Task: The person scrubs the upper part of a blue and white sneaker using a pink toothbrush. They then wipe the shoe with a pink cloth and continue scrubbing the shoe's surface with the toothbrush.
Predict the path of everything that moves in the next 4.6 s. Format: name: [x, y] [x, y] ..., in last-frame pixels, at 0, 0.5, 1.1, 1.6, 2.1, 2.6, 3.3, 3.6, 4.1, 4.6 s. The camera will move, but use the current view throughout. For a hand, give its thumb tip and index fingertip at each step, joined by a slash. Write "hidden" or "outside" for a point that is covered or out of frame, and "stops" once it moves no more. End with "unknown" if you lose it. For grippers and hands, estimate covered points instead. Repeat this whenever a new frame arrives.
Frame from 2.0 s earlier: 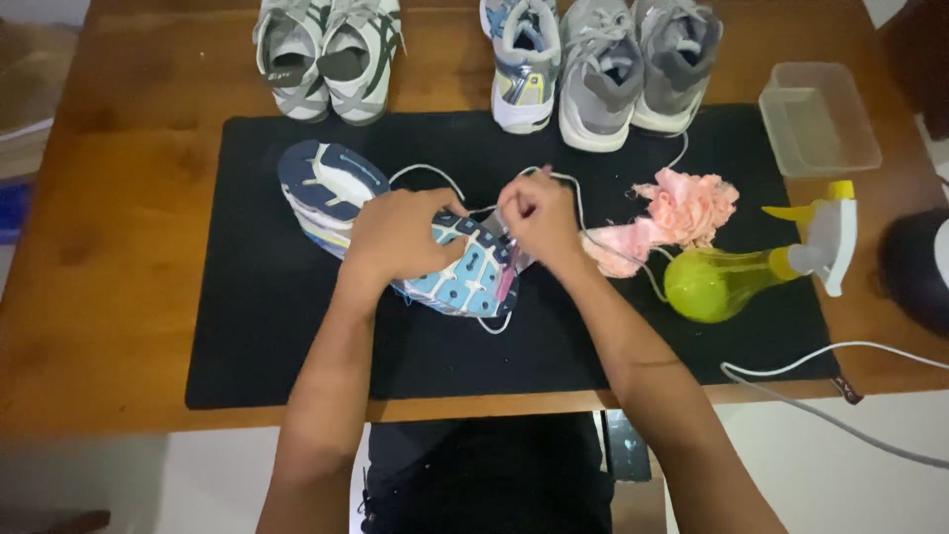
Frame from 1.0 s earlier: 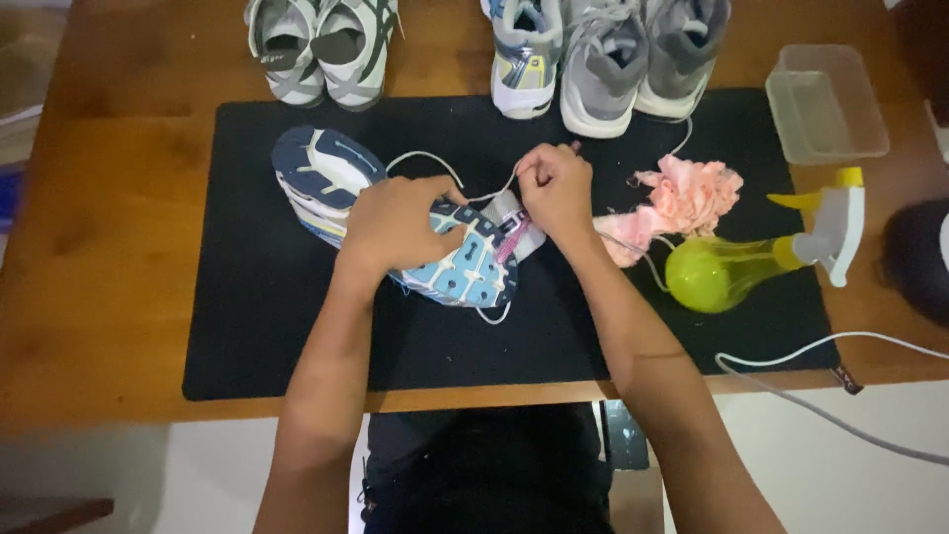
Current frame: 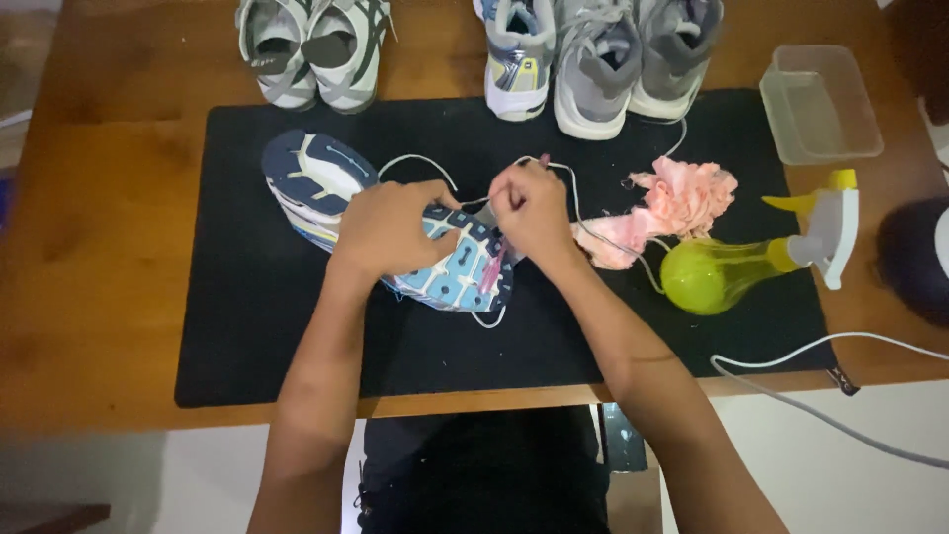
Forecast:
pink toothbrush: [510, 231] [526, 212] [527, 210] [515, 225] [528, 209] [541, 208] [534, 211] [519, 216] [535, 198] [539, 198]
left hand: [458, 233]/[453, 210] [459, 230]/[455, 208] [461, 231]/[457, 209] [459, 233]/[454, 209] [465, 260]/[462, 202] [472, 276]/[470, 177] [474, 277]/[452, 175] [467, 273]/[449, 177] stops
right hand: [500, 188]/[493, 199] [516, 169]/[512, 178] [519, 165]/[513, 176] [506, 181]/[501, 191] [521, 167]/[516, 176] [545, 163]/[537, 171] [537, 167]/[530, 173] [522, 171]/[514, 178] [539, 156]/[530, 160] [548, 154]/[541, 159]

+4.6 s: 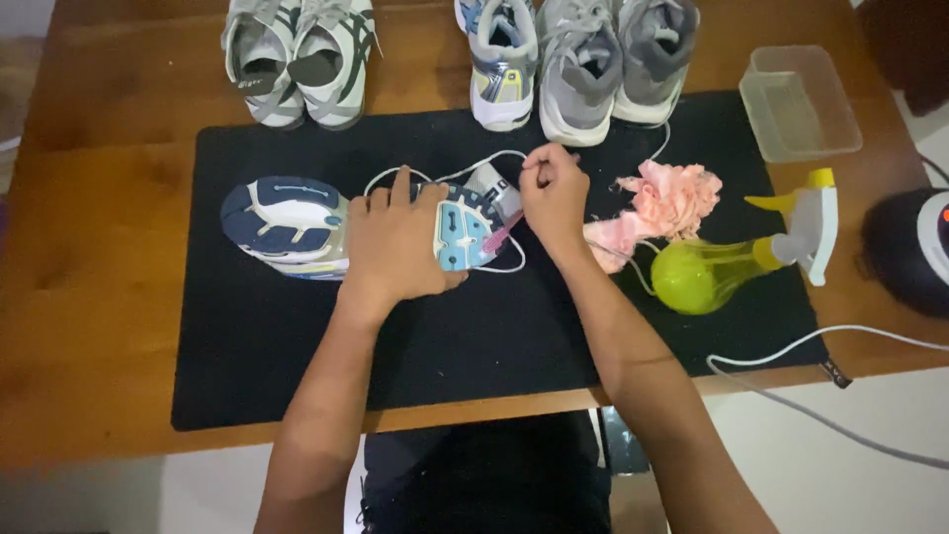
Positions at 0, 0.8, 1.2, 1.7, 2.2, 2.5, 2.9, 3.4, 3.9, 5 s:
pink toothbrush: [528, 206] [506, 229] [518, 210] [513, 223] [531, 206] [533, 210] [529, 209] [520, 204] [510, 223] [521, 201]
right hand: [535, 163]/[528, 168] [508, 183]/[503, 190] [518, 167]/[513, 170] [518, 177]/[512, 183] [536, 164]/[529, 170] [532, 169]/[526, 174] [532, 166]/[526, 173] [521, 162]/[517, 165] [509, 176]/[502, 184] [527, 159]/[522, 161]

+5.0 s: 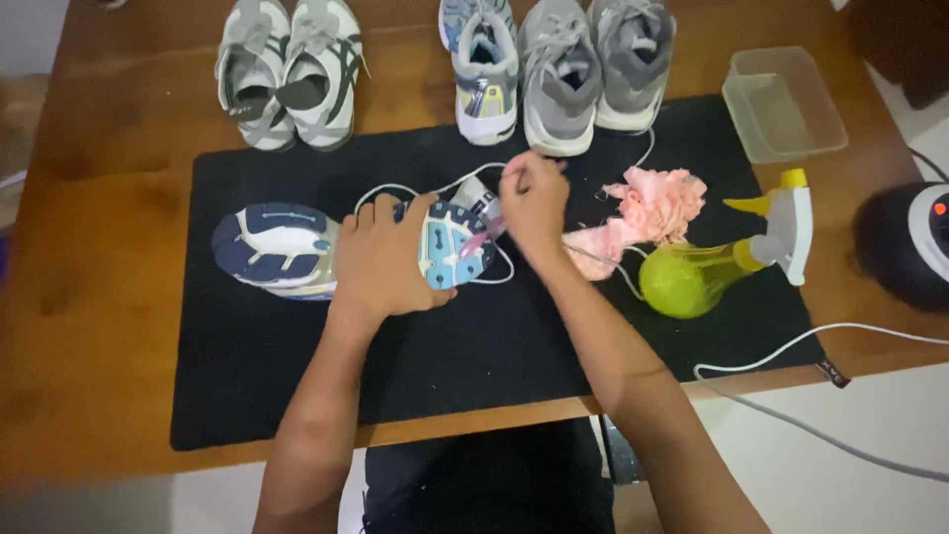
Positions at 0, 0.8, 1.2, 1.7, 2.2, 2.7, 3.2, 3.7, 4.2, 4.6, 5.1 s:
pink toothbrush: [510, 212] [544, 181] [873, 201] [823, 111] [785, 120] [845, 113] [928, 64] [516, 223] [501, 235] [489, 209] [487, 215]
left hand: [451, 297]/[430, 198] [452, 293]/[429, 195] [454, 293]/[429, 195] [456, 294]/[432, 196] [457, 295]/[434, 198] [456, 293]/[432, 195] [457, 295]/[433, 193] [431, 293]/[427, 191] stops
right hand: [514, 171]/[508, 174] [556, 145]/[532, 194] [903, 186]/[835, 172] [805, 128]/[819, 102] [776, 128]/[785, 117] [839, 105]/[834, 126] [929, 77]/[894, 77] [514, 206]/[523, 243] [496, 212]/[506, 224] [484, 185]/[500, 198] [487, 191]/[500, 200]

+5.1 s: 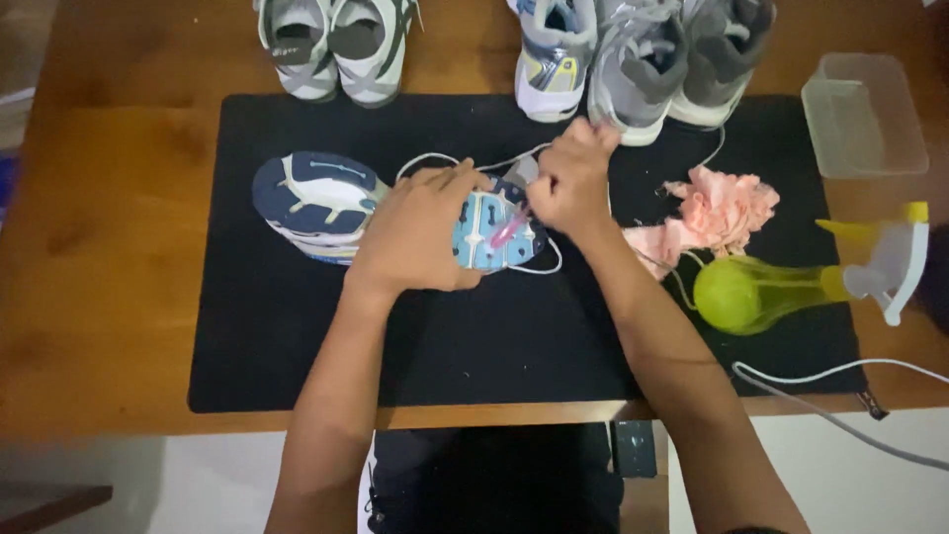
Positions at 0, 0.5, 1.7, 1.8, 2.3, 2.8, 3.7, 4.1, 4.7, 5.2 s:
pink toothbrush: [537, 199] [531, 206] [527, 204] [525, 216] [525, 218] [528, 204] [525, 209] [535, 192] [524, 207] [536, 191]
right hand: [541, 173]/[554, 185] [531, 176]/[546, 190] [530, 177]/[543, 191] [521, 190]/[534, 203] [520, 196]/[534, 208] [527, 184]/[539, 192] [520, 189]/[532, 196] [532, 173]/[543, 183] [520, 184]/[533, 194] [538, 173]/[548, 182]

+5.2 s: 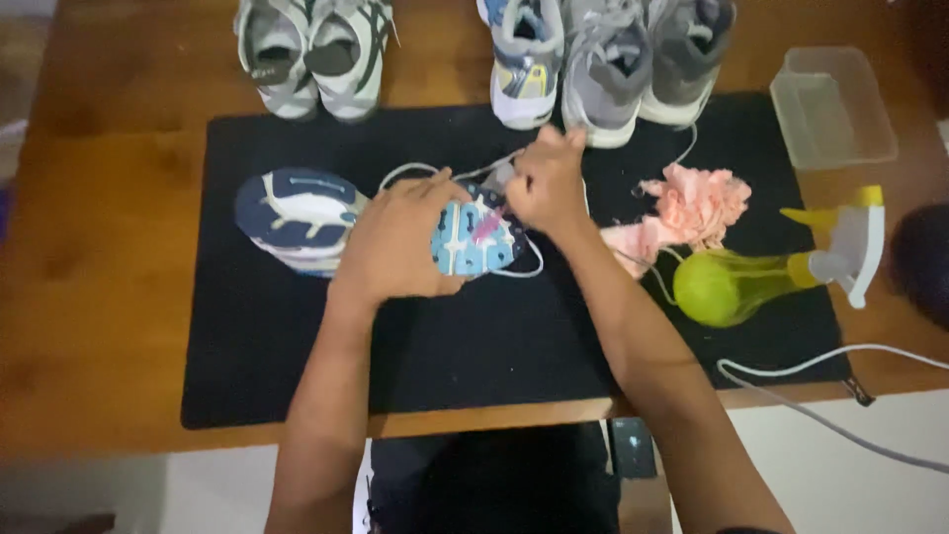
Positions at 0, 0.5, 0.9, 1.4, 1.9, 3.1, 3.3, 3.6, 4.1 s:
pink toothbrush: [516, 196] [517, 191] [501, 227] [505, 209] [512, 197] [500, 219] [511, 196] stops
right hand: [517, 178]/[528, 187] [515, 170]/[525, 183] [495, 204]/[511, 216] [500, 189]/[514, 197] [509, 178]/[524, 190] [491, 195]/[503, 207] [506, 175]/[518, 190] stops

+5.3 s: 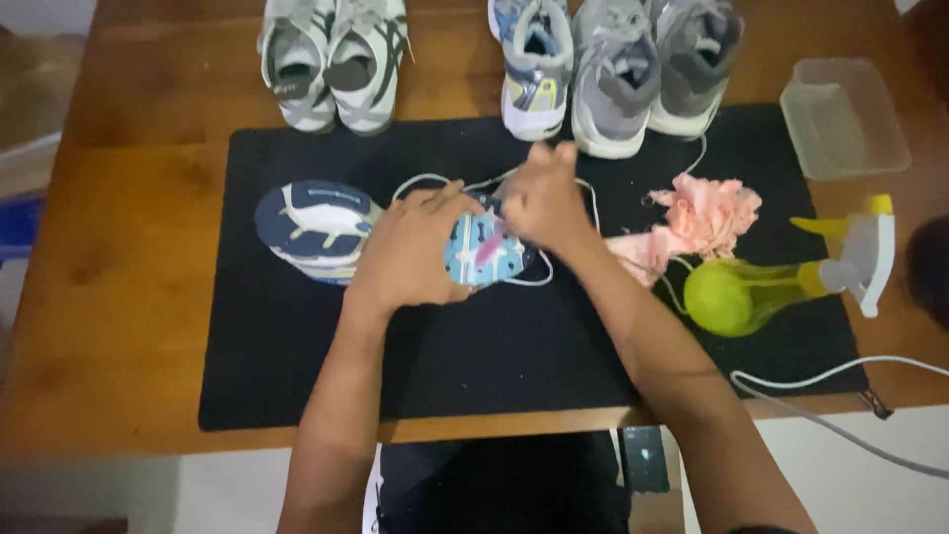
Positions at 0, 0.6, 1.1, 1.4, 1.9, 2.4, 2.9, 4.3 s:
pink toothbrush: [516, 214] [556, 200] [550, 205] [542, 203] [539, 211] [535, 215] [530, 229] [526, 221]
right hand: [507, 195]/[519, 202] [548, 180]/[562, 194] [528, 193]/[553, 204] [524, 190]/[548, 198] [518, 198]/[536, 206] [518, 207]/[538, 213] [515, 215]/[534, 222] [509, 207]/[526, 216]

